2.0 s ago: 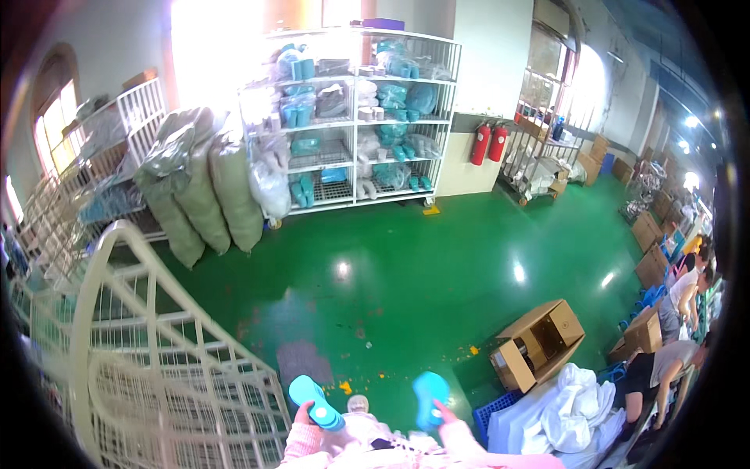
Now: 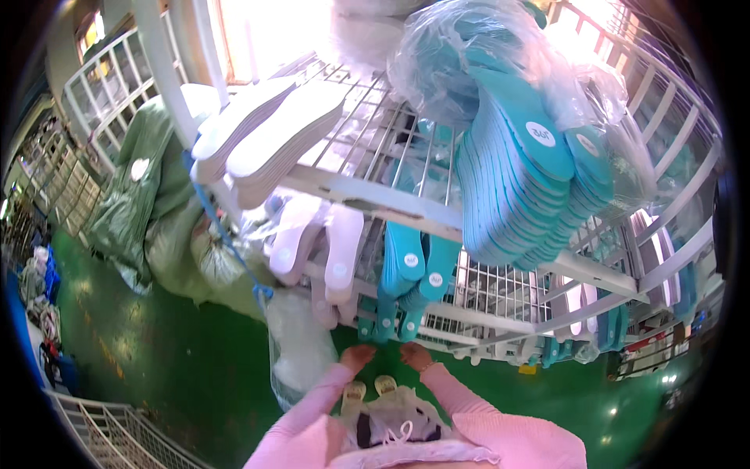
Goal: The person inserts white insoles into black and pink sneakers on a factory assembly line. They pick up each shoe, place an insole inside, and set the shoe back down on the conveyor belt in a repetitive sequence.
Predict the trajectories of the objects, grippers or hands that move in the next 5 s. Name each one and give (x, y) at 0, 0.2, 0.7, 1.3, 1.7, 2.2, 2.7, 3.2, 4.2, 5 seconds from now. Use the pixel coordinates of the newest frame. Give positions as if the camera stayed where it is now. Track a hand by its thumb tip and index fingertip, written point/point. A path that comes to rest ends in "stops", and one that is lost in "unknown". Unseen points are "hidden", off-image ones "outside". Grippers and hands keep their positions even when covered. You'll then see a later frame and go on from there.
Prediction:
stack of white insoles: (295, 236) (295, 236) (295, 236) (295, 236) (304, 234) (355, 431) outside hidden hidden hidden
stack of white insoles: (342, 251) (342, 251) (342, 251) (342, 251) (342, 251) (375, 426) hidden hidden hidden hidden
left hand: (369, 358)/(368, 349) (329, 398)/(323, 395) (295, 418)/(293, 424) (272, 259)/(268, 262) (291, 251)/(299, 251) (368, 351)/(383, 347) outside unknown
right hand: (403, 350)/(404, 346) (417, 384)/(415, 380) (423, 354)/(423, 352) (356, 290)/(368, 286) (337, 269)/(339, 272) (367, 446)/(375, 420) outside unknown

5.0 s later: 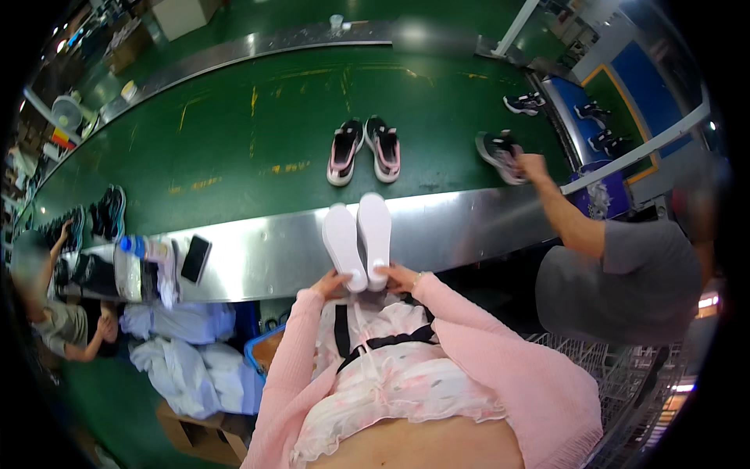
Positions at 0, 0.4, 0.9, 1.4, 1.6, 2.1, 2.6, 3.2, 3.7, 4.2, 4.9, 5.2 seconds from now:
stack of white insoles: (343, 246) (347, 252) (364, 240) stops
stack of white insoles: (375, 239) (380, 244) (399, 237) stops
black and pink sneaker: (343, 152) (343, 152) (337, 152) (299, 183) (305, 179) (310, 176) (285, 157) (290, 165) (299, 174) (292, 179) (283, 176) (281, 176)
black and pink sneaker: (383, 149) (383, 149) (383, 149) (383, 149) (383, 149) (383, 149) (383, 149) (383, 149) (383, 149) (383, 149) (354, 152) (311, 173)
single white insole: hidden hidden hidden hidden (360, 234) (316, 184) (291, 163) hidden hidden hidden hidden hidden
left hand: (345, 272)/(338, 265) (337, 243)/(339, 244) (328, 172)/(332, 156) (302, 193)/(305, 181) (307, 192)/(310, 180) (308, 155)/(305, 152) (290, 167)/(292, 153) (291, 161)/(291, 151) (301, 173)/(299, 171) (288, 169)/(293, 164) (273, 153)/(280, 156) (273, 156)/(278, 161)
right hand: (376, 268)/(379, 264) (397, 237)/(382, 237) (417, 283)/(412, 276) (355, 254)/(371, 230) (357, 257)/(374, 236) (329, 199)/(331, 199) (290, 167)/(294, 165) (299, 187)/(300, 180) (333, 243)/(340, 229) (335, 235)/(340, 226) (350, 165)/(354, 166) (341, 209)/(345, 194)

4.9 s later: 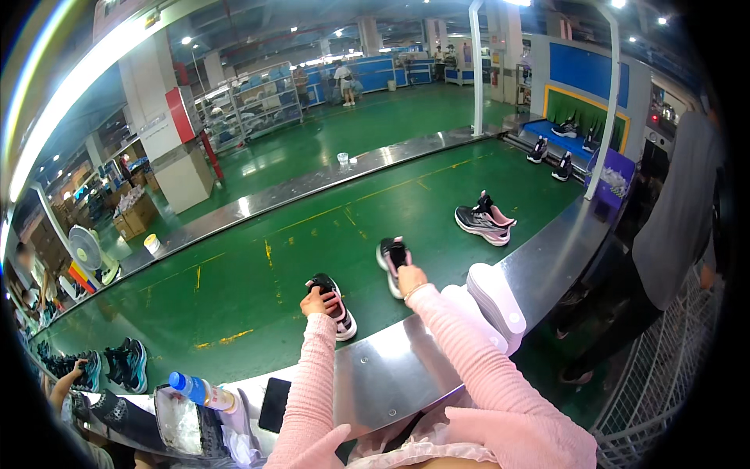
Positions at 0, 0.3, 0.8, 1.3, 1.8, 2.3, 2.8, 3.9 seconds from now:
black and pink sneaker: (333, 306) (330, 306) (326, 308) (323, 308) (320, 309) (315, 304) stops
black and pink sneaker: (395, 265) (361, 296) (361, 296) (361, 296) (361, 296) (361, 296) (361, 296) (354, 289)
single white insole: hidden hidden (490, 294) (494, 293) (495, 260) (388, 288) (361, 301) hidden
left hand: (316, 286)/(322, 290) (316, 290)/(323, 294) (306, 289)/(311, 294) (302, 287)/(307, 291) (311, 301)/(307, 305) (168, 438)/(169, 445) (276, 355)/(274, 350) (351, 281)/(344, 275)
right hand: (397, 277)/(400, 278) (410, 308)/(408, 295) (491, 304)/(506, 281) (497, 306)/(511, 280) (507, 281)/(515, 271) (388, 282)/(389, 289) (357, 297)/(366, 297) (345, 305)/(343, 294)

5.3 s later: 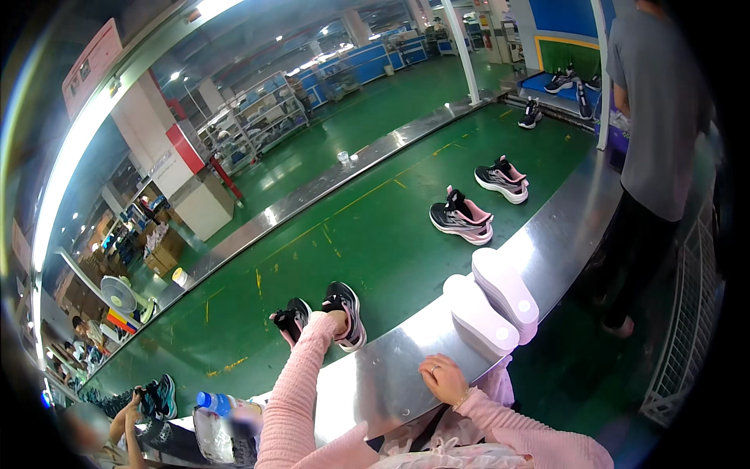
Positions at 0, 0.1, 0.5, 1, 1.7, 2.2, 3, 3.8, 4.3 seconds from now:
black and pink sneaker: (345, 315) (345, 314) (336, 324) (330, 324) (330, 322) (328, 322) (298, 332) stops
black and pink sneaker: (461, 218) (461, 218) (461, 218) (461, 218) (482, 199) (389, 283) stops
black and pink sneaker: (502, 179) (502, 179) (502, 179) (502, 179) (498, 179) (420, 252) (394, 272) stops
single white insole: hidden hidden hidden hidden hidden hidden (496, 291) (398, 284) hidden
left hand: (346, 331)/(342, 327) (343, 334)/(341, 328) (335, 331)/(332, 329) (312, 319)/(319, 319) (317, 325)/(323, 326) (317, 318)/(323, 321) (209, 434)/(211, 436) (366, 332)/(357, 321) (382, 283)/(375, 275)
right hand: (425, 373)/(426, 370) (427, 372)/(427, 369) (426, 347)/(420, 344) (477, 233)/(473, 212) (497, 213)/(495, 183) (406, 304)/(417, 291) (507, 318)/(507, 284) (414, 287)/(417, 281) (389, 291)/(393, 292)

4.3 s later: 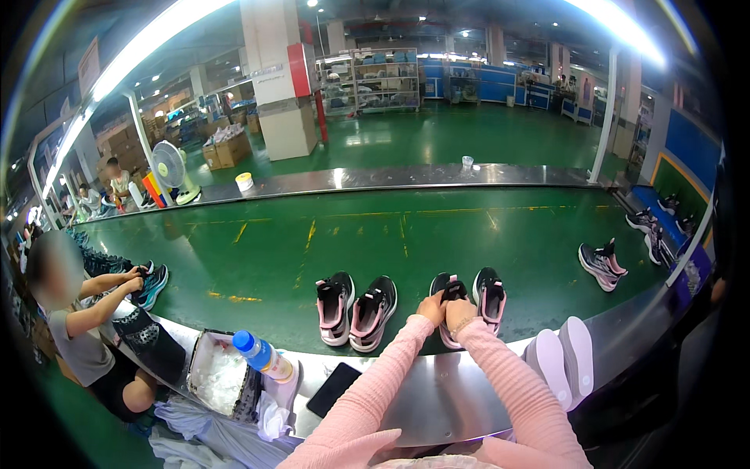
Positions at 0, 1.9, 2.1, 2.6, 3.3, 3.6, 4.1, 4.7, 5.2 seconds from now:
black and pink sneaker: (449, 307) (433, 306) (431, 306) (434, 307) stops
black and pink sneaker: (489, 299) (489, 299) (489, 299) (489, 299) (489, 299) (489, 299) (476, 312) (470, 306) (462, 306)
single white insole: hidden (580, 347) (579, 346) (589, 347) (502, 313) (471, 303) hidden hidden hidden
left hand: (447, 302)/(443, 290) (430, 276)/(429, 282) (427, 279)/(425, 286) (433, 280)/(435, 285) (398, 320)/(391, 323) (204, 373)/(198, 375) (328, 370)/(328, 367) (452, 293)/(450, 279) (460, 294)/(452, 284)
right hand: (450, 313)/(452, 315) (577, 362)/(591, 344) (578, 361)/(594, 339) (589, 362)/(607, 334) (500, 306)/(495, 309) (463, 289)/(461, 295) (459, 314)/(462, 310) (451, 310)/(453, 315) (442, 303)/(444, 296)

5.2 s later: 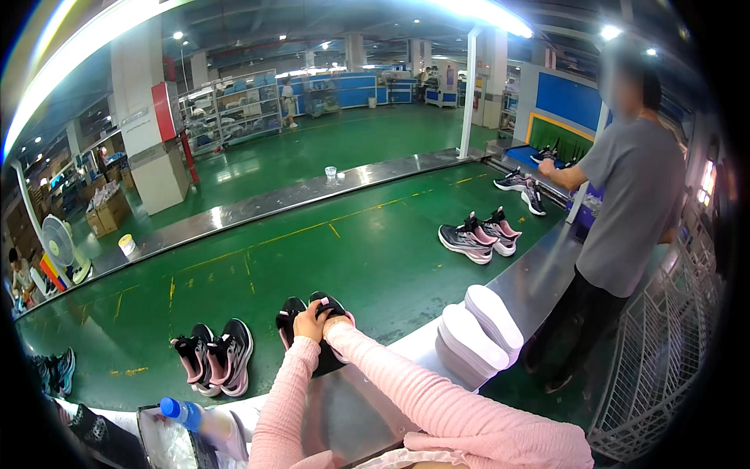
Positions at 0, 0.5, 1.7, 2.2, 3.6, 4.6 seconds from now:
black and pink sneaker: (332, 321) (331, 317) (317, 339) (319, 331) stops
black and pink sneaker: (466, 239) (466, 239) (460, 241) (419, 263) (372, 308) (366, 299)
black and pink sneaker: (497, 232) (497, 232) (490, 236) (442, 256) (407, 289) (407, 289)
single white insole: hidden hidden hidden (467, 343) (402, 303) hidden
left hand: (329, 310)/(319, 302) (328, 306)/(316, 301) (312, 361)/(310, 362) (343, 355)/(338, 341) (364, 303)/(343, 289) (357, 299)/(356, 295)
right hand: (320, 321)/(321, 314) (324, 326)/(324, 326) (470, 248)/(474, 236) (420, 286)/(425, 279) (435, 311)/(433, 309) (358, 313)/(358, 310)

